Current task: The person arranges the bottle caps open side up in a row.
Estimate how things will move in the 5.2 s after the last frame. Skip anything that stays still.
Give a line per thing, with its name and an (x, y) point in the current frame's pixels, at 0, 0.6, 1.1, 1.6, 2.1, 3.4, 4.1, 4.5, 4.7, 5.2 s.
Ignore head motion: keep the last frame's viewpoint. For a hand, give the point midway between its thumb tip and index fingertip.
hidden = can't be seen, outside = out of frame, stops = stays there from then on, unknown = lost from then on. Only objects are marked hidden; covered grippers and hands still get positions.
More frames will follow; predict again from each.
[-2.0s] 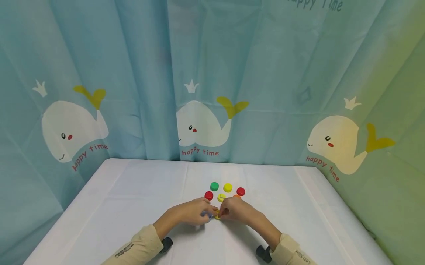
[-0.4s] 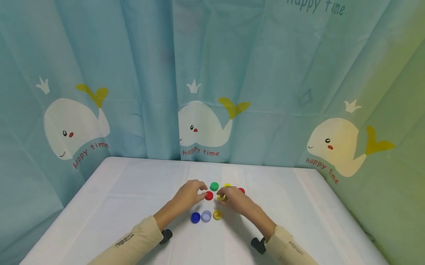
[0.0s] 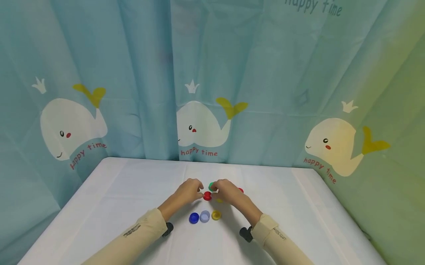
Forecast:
red bottle cap: (207, 196) (207, 195) (207, 195) (207, 195) (207, 196) (210, 193) (214, 195) (218, 198) (221, 199) (226, 204)
left hand: (203, 194) (205, 197) (205, 198) (205, 199) (206, 199) (209, 193) (214, 198) (217, 200) (220, 202) (223, 207)
right hand: (211, 195) (208, 198) (208, 199) (207, 199) (208, 199) (210, 196) (217, 200) (221, 202) (223, 205) (229, 211)

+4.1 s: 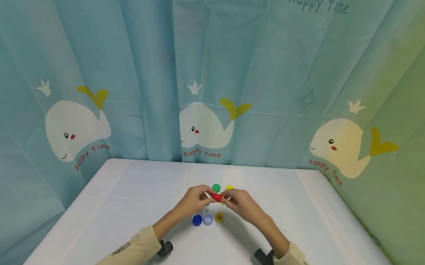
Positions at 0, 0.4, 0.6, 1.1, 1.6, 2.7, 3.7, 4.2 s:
red bottle cap: (217, 197) (221, 200) (224, 201) (229, 207) (230, 215) stops
left hand: (216, 200) (220, 202) (223, 204) (226, 209) (226, 218) (225, 220) (213, 202) (207, 189)
right hand: (219, 202) (224, 204) (226, 207) (232, 213) (234, 222) (232, 222) (238, 213) (234, 195)

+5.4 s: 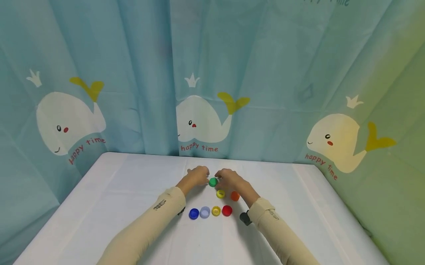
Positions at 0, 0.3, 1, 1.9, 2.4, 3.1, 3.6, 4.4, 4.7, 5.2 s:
green bottle cap: (213, 182) (213, 182) (213, 182) (213, 179) (215, 178) (216, 179) (218, 179) (222, 184) (223, 188) (226, 192)
left hand: (208, 179) (208, 182) (210, 184) (214, 182) (215, 177) (215, 179) (218, 182) (220, 185) (221, 190) (224, 197)
right hand: (215, 184) (216, 184) (214, 185) (214, 184) (216, 181) (216, 183) (219, 183) (221, 187) (223, 192) (226, 199)

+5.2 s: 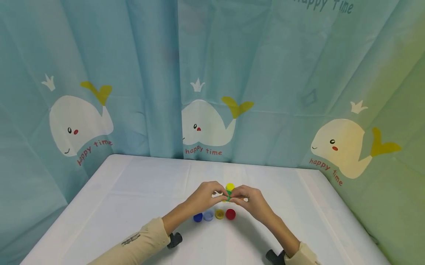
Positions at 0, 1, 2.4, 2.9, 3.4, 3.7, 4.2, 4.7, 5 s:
green bottle cap: (230, 194) (239, 209) (241, 215) stops
left hand: (228, 199) (235, 214) (238, 220) (230, 199) (220, 192) (220, 194) (219, 198) stops
right hand: (230, 202) (243, 214) (245, 220) (240, 205) (230, 196) (227, 196) stops

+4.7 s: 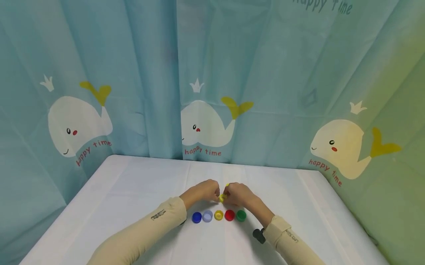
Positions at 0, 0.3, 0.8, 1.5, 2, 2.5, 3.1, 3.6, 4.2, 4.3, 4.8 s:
light yellow printed bottle cap: (222, 198) (222, 196) (223, 190) (224, 190) (227, 193) (234, 193) (238, 199) (244, 202) (250, 207) (251, 208) (253, 213)
left hand: (218, 201) (219, 200) (220, 194) (223, 194) (225, 193) (231, 194) (236, 200) (243, 204) (245, 210) (245, 213) (247, 219)
right hand: (224, 200) (224, 198) (222, 194) (226, 195) (230, 198) (236, 198) (239, 205) (247, 208) (253, 213) (254, 215) (256, 221)

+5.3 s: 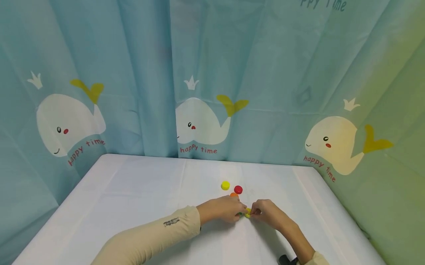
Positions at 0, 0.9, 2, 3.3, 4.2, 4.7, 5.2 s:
orange bottle cap: (234, 197) (234, 197) (234, 197) (232, 194) (231, 186) (225, 192) (224, 192)
left hand: (243, 217) (243, 218) (231, 194) (230, 196) (223, 188) (223, 194) (222, 192)
right hand: (252, 218) (251, 220) (242, 199) (234, 198) (231, 190) (226, 196) (225, 196)

